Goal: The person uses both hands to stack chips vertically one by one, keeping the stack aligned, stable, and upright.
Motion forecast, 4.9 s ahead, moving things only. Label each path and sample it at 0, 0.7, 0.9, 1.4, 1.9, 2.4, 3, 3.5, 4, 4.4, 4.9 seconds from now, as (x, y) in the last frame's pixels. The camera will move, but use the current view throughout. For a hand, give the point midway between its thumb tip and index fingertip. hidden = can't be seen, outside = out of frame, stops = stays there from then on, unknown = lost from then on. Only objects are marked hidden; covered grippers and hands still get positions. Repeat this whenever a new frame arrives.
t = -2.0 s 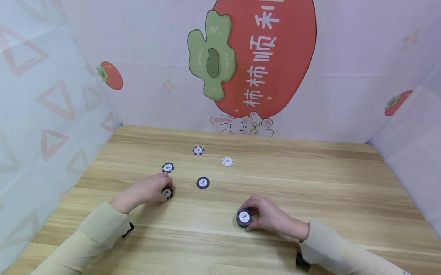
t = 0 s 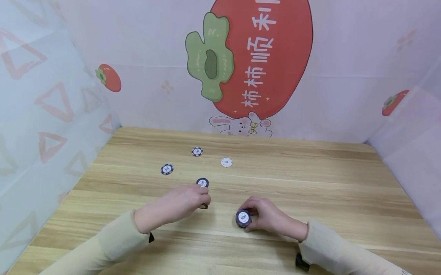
black poker chip: (203, 205) (219, 208) (223, 210) (232, 213) (236, 213) (240, 215) (243, 216) stops
left hand: (201, 207) (219, 208) (222, 207) (230, 209) (233, 210) (235, 212) (237, 213) (238, 214) (232, 207) (219, 194) (208, 185)

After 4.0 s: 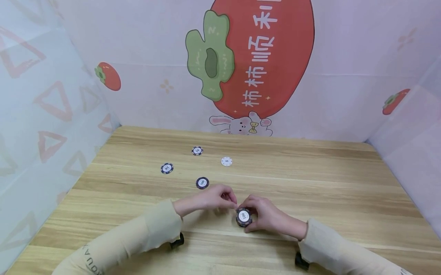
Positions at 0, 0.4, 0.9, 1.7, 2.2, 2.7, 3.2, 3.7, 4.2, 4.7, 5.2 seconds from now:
purple poker chip: (203, 183) (203, 183) (203, 183) (203, 182) (203, 182) (201, 185) (205, 190) (211, 197) (219, 203) (225, 206) (232, 209)
left hand: (232, 207) (219, 193) (208, 185) (201, 185) (201, 184) (200, 184) (202, 192) (210, 198) (220, 206) (224, 205) (229, 207)

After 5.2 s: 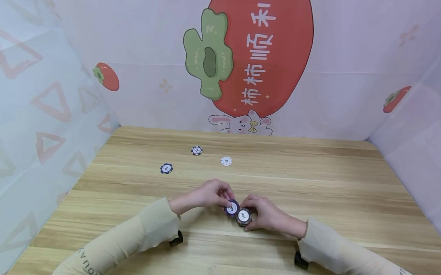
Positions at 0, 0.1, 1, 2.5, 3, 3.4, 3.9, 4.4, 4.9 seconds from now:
purple poker chip: (232, 208) (232, 208) (240, 213) stops
left hand: (229, 205) (228, 206) (236, 211) (234, 197) (229, 176) (229, 165) (228, 164) (227, 162) (225, 160)

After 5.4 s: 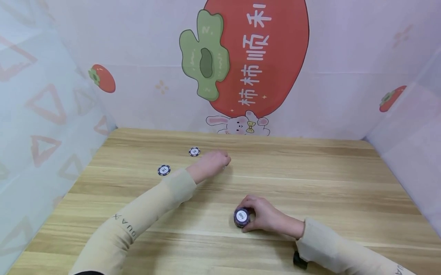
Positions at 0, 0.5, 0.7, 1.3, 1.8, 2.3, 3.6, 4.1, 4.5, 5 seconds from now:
white poker chip: (224, 169) (224, 174) (224, 176) (226, 187) (229, 197) (232, 205) (241, 215) stops
left hand: (220, 166) (221, 173) (223, 175) (225, 187) (227, 195) (230, 203) (235, 213) (237, 212) (234, 205) (218, 196)

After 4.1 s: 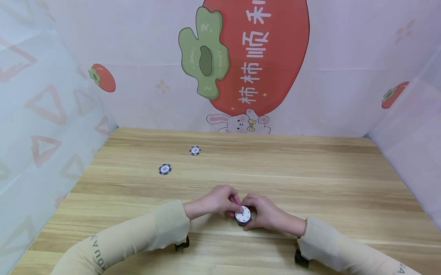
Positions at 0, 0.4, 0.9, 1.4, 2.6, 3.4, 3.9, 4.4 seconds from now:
blue and white 10 poker chip: (165, 169) (165, 169) (165, 169) (165, 169) (166, 167) (166, 168) (167, 170) (173, 174)
left hand: (237, 210) (235, 203) (219, 195) (197, 175) (164, 168) (163, 169) (164, 168) (170, 173)

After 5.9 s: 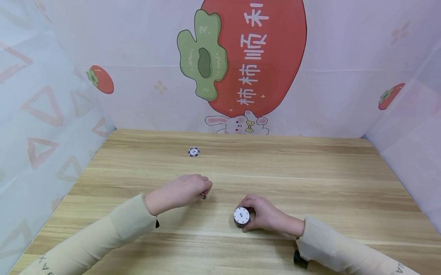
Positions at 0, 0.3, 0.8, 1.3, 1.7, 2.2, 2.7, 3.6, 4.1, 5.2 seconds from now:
blue and white 10 poker chip: (202, 196) (207, 201) (213, 208) (224, 206) (229, 207) (236, 210) (240, 214) stops
left hand: (198, 197) (204, 202) (213, 208) (221, 203) (225, 204) (232, 207) (236, 210) (237, 210) (230, 199) (203, 154)

